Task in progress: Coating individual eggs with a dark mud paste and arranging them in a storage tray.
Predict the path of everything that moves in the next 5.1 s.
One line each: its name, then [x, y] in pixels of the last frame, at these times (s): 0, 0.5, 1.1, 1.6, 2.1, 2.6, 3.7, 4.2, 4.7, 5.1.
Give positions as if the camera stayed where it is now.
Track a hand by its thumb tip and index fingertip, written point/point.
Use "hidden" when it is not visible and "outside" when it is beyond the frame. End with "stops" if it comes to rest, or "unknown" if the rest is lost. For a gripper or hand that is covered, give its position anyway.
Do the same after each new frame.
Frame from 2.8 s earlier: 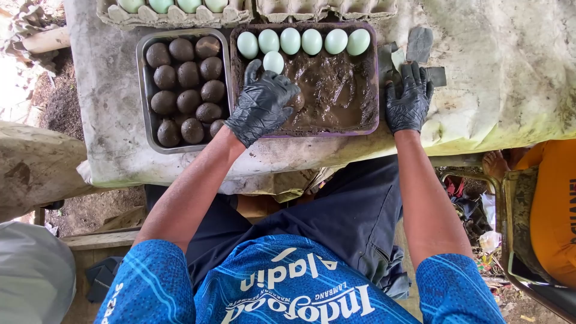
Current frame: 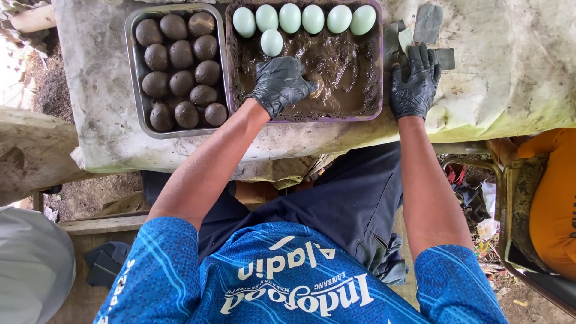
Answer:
mud-coated egg: [314, 86] [310, 82] [305, 77] [310, 77] [303, 77] [201, 40] [186, 29] stops
duck egg: [272, 42] [272, 42] [272, 42] [272, 42] [272, 42] [272, 42] [272, 42] [274, 40] [279, 64] [293, 84]
left hand: [312, 81]/[291, 80] [313, 80]/[302, 83] [312, 71]/[280, 68] [262, 55]/[278, 65] [301, 91]/[288, 65] [223, 55]/[202, 34] [263, 52]/[250, 24] [286, 44]/[268, 46] [288, 60]/[269, 51] [294, 86]/[283, 81]

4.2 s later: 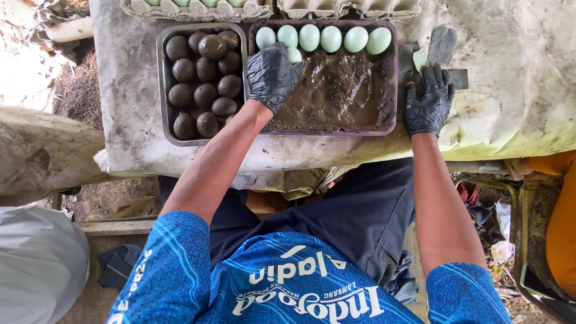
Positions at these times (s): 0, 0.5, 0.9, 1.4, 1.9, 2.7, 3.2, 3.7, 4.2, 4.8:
duck egg: [292, 58] [295, 80] [308, 98] [310, 87] [314, 88] [315, 89] [313, 95] [309, 99] [308, 103] [321, 98]
left hand: [303, 61]/[286, 63] [304, 76]/[286, 67] [309, 100]/[298, 96] [311, 84]/[294, 91] [268, 58]/[295, 63] [310, 94]/[292, 81] [318, 103]/[299, 93] [280, 62]/[290, 70] [291, 71]/[281, 91] [324, 114]/[316, 94]

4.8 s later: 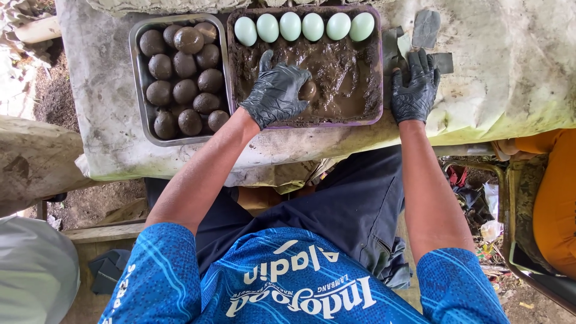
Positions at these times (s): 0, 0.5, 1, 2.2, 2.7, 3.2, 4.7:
left hand: [311, 107]/[302, 86] [263, 56]/[280, 67] [243, 50]/[258, 62] [299, 95]/[293, 71] [296, 79]/[281, 64] [280, 53]/[282, 76] [292, 101]/[264, 85]

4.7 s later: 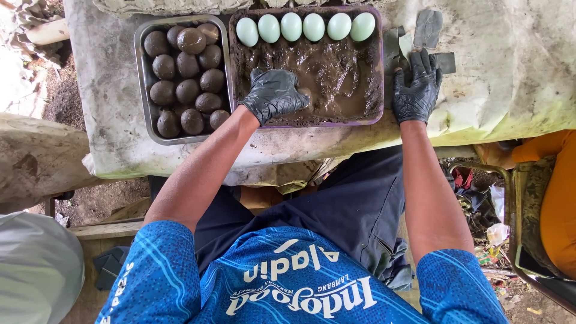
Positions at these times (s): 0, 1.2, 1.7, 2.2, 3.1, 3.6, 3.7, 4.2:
duck egg: [303, 96] [301, 93] [298, 80] [305, 90] [298, 89] [226, 90] [187, 74] [169, 46]
left hand: [293, 101]/[265, 85] [303, 76]/[285, 86] [310, 83]/[287, 79] [310, 90]/[291, 95] [290, 82]/[284, 79] [231, 95]/[227, 81] [197, 78]/[185, 67] [177, 50]/[160, 38]

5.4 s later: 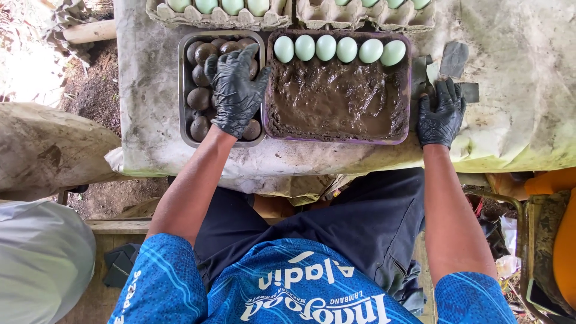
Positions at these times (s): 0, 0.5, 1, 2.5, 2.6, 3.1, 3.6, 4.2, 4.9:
duck egg: [284, 49] hidden hidden hidden hidden [293, 60] [328, 98] [328, 108] [332, 102]
left hand: [270, 66]/[257, 45] [318, 55]/[309, 34] [314, 52]/[307, 32] [283, 51]/[282, 30] [278, 47]/[276, 34] [282, 63]/[284, 53] [319, 102]/[321, 96] [330, 112]/[332, 98] [337, 95]/[324, 97]

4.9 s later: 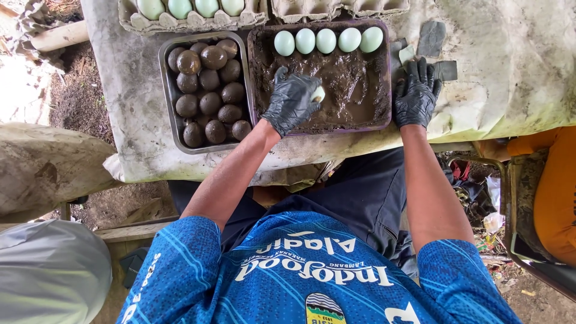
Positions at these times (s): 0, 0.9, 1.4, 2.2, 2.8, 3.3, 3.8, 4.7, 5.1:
duck egg: [316, 94] [318, 91] [317, 91] [303, 100] [309, 99] [307, 94] [297, 101] [304, 94] [304, 102]
left hand: [320, 87]/[308, 90] [319, 91]/[312, 82] [321, 90]/[315, 83] [302, 110]/[301, 89] [289, 68]/[291, 82] [313, 92]/[312, 88] [301, 111]/[295, 88] [299, 78]/[286, 77] [307, 108]/[306, 91]

